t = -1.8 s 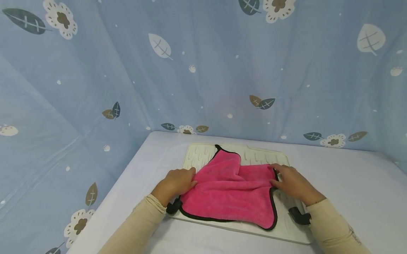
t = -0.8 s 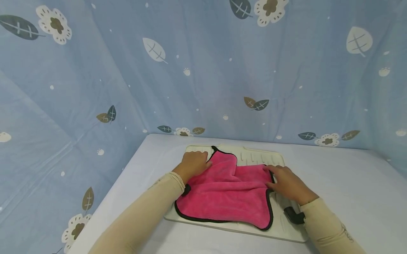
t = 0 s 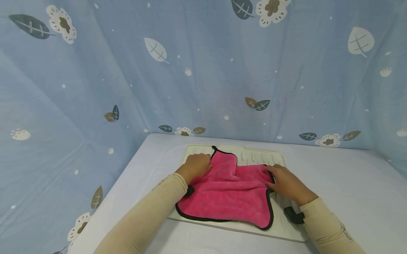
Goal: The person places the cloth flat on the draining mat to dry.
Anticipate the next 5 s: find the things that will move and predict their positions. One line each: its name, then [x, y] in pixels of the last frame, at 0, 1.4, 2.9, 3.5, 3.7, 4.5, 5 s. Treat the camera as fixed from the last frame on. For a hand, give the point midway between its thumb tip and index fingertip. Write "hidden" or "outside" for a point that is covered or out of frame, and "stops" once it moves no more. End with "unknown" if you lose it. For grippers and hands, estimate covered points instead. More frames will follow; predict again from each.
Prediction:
left hand: [208, 166] [195, 164] [198, 155] [199, 159] [199, 160] [198, 165] [198, 166]
right hand: [263, 179] [267, 173] [267, 165] [266, 168] [266, 169] [254, 171] [236, 196]

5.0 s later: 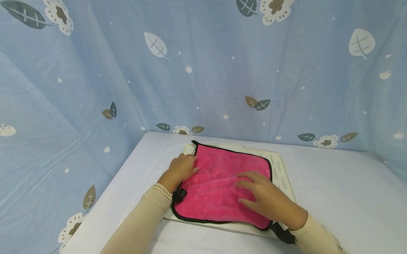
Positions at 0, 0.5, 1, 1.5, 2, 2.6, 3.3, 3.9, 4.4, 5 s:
right hand: [236, 196] [228, 217] [228, 218] [229, 217] [231, 219] [231, 223] [233, 225] [245, 225] [249, 226] [251, 227]

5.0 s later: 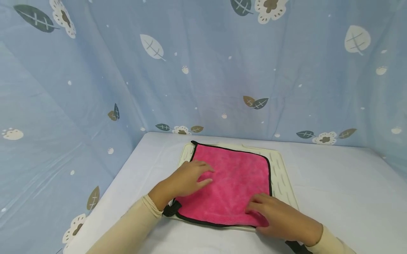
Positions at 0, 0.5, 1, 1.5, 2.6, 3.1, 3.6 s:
left hand: [212, 179] [213, 221] [209, 226] [210, 226] [211, 220] [212, 223] [212, 228]
right hand: [250, 225] [248, 225] [248, 224] [247, 221] [248, 224] [252, 226] [252, 233]

